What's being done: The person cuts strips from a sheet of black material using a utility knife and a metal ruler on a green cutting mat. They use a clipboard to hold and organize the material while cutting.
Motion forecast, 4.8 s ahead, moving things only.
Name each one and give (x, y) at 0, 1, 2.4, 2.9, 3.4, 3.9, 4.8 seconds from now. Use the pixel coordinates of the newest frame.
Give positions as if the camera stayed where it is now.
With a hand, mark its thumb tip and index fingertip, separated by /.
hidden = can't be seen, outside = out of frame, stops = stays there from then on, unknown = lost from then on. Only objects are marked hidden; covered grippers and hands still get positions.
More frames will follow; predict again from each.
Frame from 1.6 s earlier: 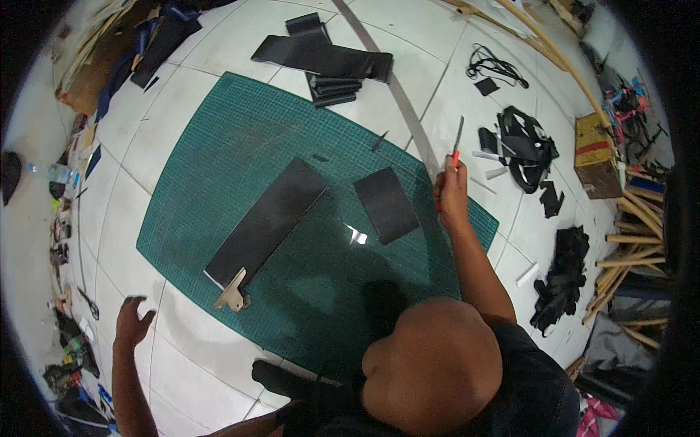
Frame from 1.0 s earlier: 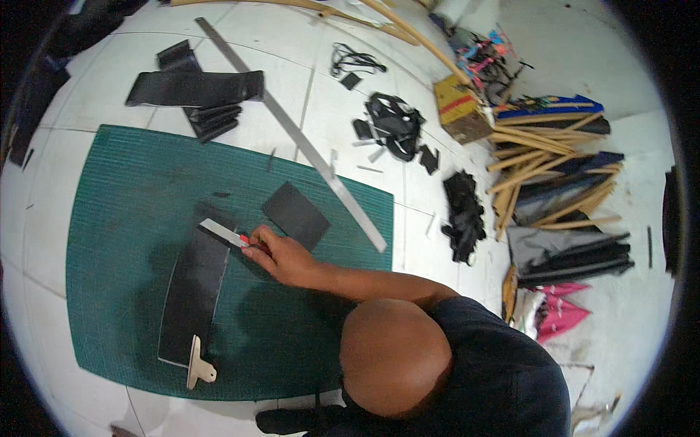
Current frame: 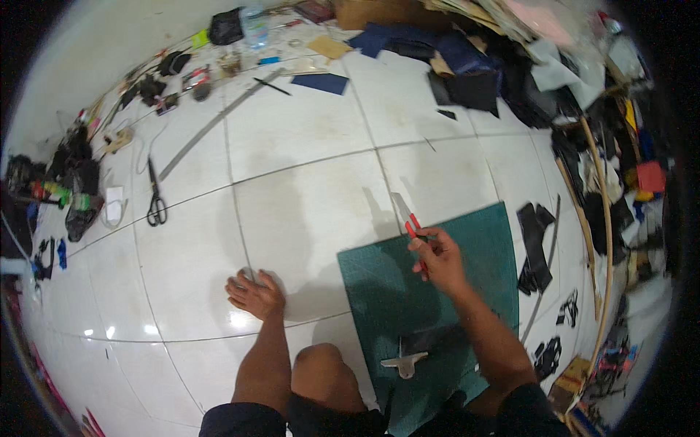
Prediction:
red utility knife: (412, 232) (231, 177) (398, 221) (507, 341) (506, 337) (507, 341) (495, 332)
short metal ruler: (217, 118) (217, 118) (381, 221) (509, 303) (500, 320) stops
small black rectangular piece: hidden hidden hidden hidden (495, 356) (494, 356) (490, 337)
left hand: (260, 273)/(239, 273) (284, 284)/(259, 281) (254, 265)/(233, 264) (201, 248)/(192, 240) (423, 353)/(425, 338) (463, 368)/(460, 359) (453, 337)/(448, 338)
right hand: (416, 243)/(417, 237) (225, 189)/(237, 180) (398, 240)/(397, 221) (499, 341)/(503, 329) (492, 345)/(508, 339) (495, 346)/(503, 345) (488, 331)/(490, 324)

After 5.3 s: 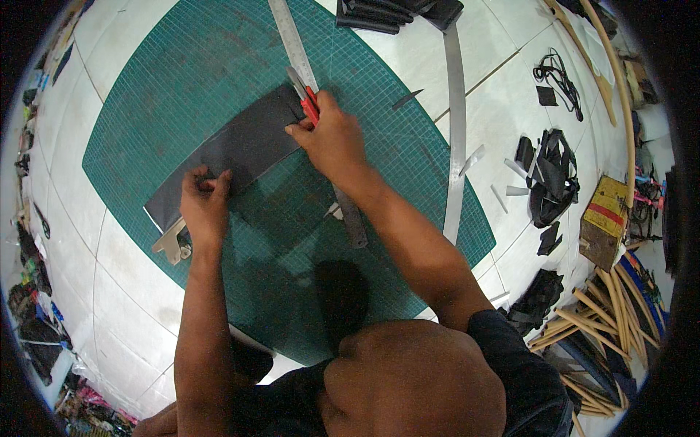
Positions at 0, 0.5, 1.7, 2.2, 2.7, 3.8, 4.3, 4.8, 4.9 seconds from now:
red utility knife: (310, 106) (314, 105) (321, 106) (322, 108) (320, 109) (317, 110) (359, 172) (376, 187) (386, 190)
small black rectangular piece: (252, 140) (256, 137) (258, 140) (259, 138) (263, 137) (271, 125) (278, 130) (287, 123) (290, 122)
left hand: (224, 175)/(205, 171) (229, 174)/(211, 169) (231, 172)/(215, 165) (195, 176)/(182, 163) (243, 194)/(229, 140) (272, 164)/(255, 120) (292, 153)/(280, 116) (290, 149)/(276, 110) (290, 148)/(275, 111)
right hand: (290, 131)/(309, 105) (293, 129)/(315, 105) (298, 132)/(322, 115) (299, 131)/(322, 115) (297, 131)/(320, 116) (295, 133)/(316, 113) (337, 192)/(361, 166) (364, 205)/(383, 188) (368, 211)/(389, 194)

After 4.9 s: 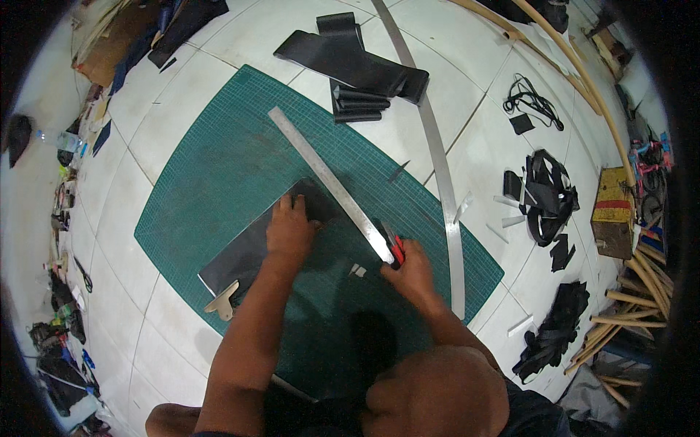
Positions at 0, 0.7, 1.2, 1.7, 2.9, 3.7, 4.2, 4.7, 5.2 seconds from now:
red utility knife: (396, 248) (376, 279) (377, 281) (377, 282) (376, 282) (334, 216) (325, 211) (359, 254) (330, 212)
short metal ruler: (334, 186) (311, 203) (312, 201) (313, 201) (314, 204) (310, 201) (306, 197) (308, 196) (312, 201)
right hand: (384, 267)/(399, 251) (369, 292)/(379, 273) (369, 290)/(380, 273) (368, 292)/(378, 274) (365, 291)/(376, 274) (334, 238)/(346, 222) (328, 229)/(336, 215) (362, 272)/(372, 265) (332, 232)/(342, 221)

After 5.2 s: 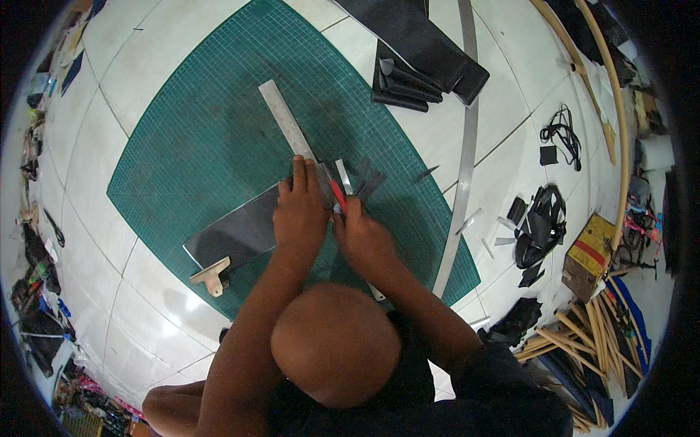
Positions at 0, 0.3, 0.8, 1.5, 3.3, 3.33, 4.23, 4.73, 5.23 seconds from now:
red utility knife: (338, 196) (332, 190) (361, 243) (353, 237) (359, 181) (356, 180) (367, 223) (365, 195) (388, 218)
short metal ruler: (322, 184) (321, 184) (322, 184) (302, 165) (406, 160) stops
small black rectangular piece: hidden hidden hidden hidden (242, 204) (240, 211) (316, 263) stops
stack of long black sheets: (256, 223) (256, 223) (256, 223) (256, 223) (256, 223) (256, 223) (276, 201) (278, 206) (272, 205)
left hand: (320, 209)/(306, 161) (313, 201)/(305, 162) (326, 214)/(305, 160) (316, 211)/(284, 153) (280, 237)/(213, 184) (279, 241)/(212, 186) (279, 210)/(255, 167) (288, 213)/(275, 178) (206, 230)/(188, 210)
right hand: (338, 221)/(349, 207) (334, 213)/(343, 202) (361, 262)/(372, 256) (342, 254)/(362, 237) (338, 191)/(361, 175) (342, 189)/(363, 175) (351, 228)/(372, 216) (346, 204)/(364, 193) (371, 219)/(388, 209)

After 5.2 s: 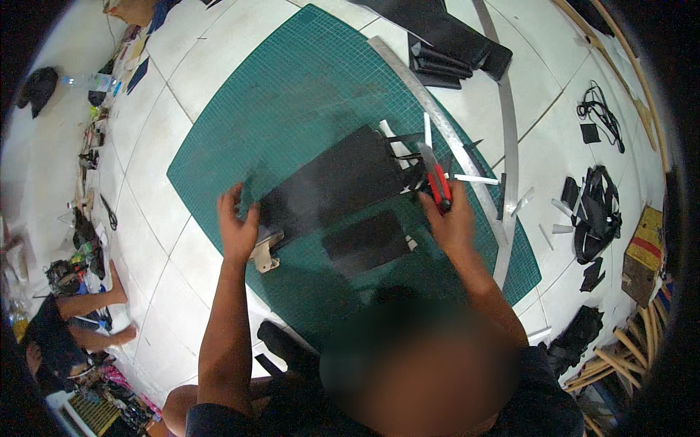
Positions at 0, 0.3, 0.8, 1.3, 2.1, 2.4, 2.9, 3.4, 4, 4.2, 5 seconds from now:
red utility knife: (437, 184) (464, 226) (469, 225) stops
left hand: (259, 206)/(244, 186) (280, 256)/(262, 225) (308, 233)/(285, 182) (340, 214)/(332, 150) (341, 210)/(332, 166) (340, 209)/(334, 165) (341, 211)/(335, 165) (342, 214)/(336, 169) (346, 215)/(340, 169) stops
right hand: (423, 196)/(440, 188) (459, 240)/(473, 227) (397, 194)/(396, 148) (399, 190)/(405, 153) (384, 180)/(394, 165) (391, 149)/(395, 137) (385, 170)/(395, 155) (379, 174)/(387, 161) (386, 175)/(396, 167) stops

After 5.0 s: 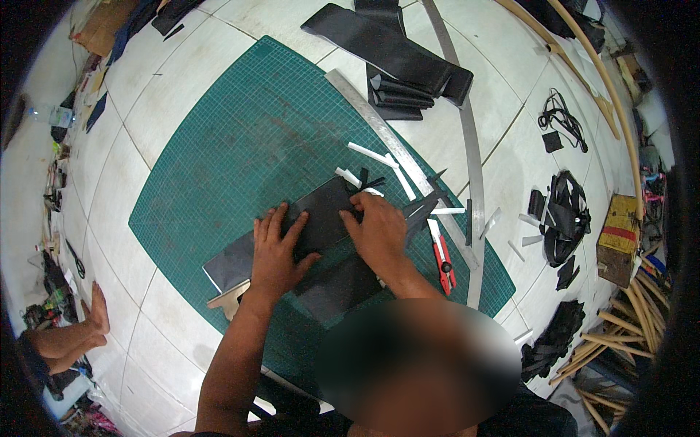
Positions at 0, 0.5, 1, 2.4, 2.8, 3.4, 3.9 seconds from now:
short metal ruler: (409, 164) (409, 164) (409, 164) (409, 164) (409, 164) (408, 154) (379, 192)
left hand: (314, 257)/(306, 214) (313, 257)/(305, 214) (313, 257)/(305, 213) (314, 256)/(307, 211) (322, 240)/(305, 203) (329, 240)/(322, 197) (327, 238)/(311, 202)
right hand: (347, 214)/(358, 203) (341, 215)/(354, 207) (344, 209)/(355, 200) (356, 298)/(361, 265) (430, 254)/(446, 240) (477, 237)/(488, 230) (435, 298)/(446, 281)

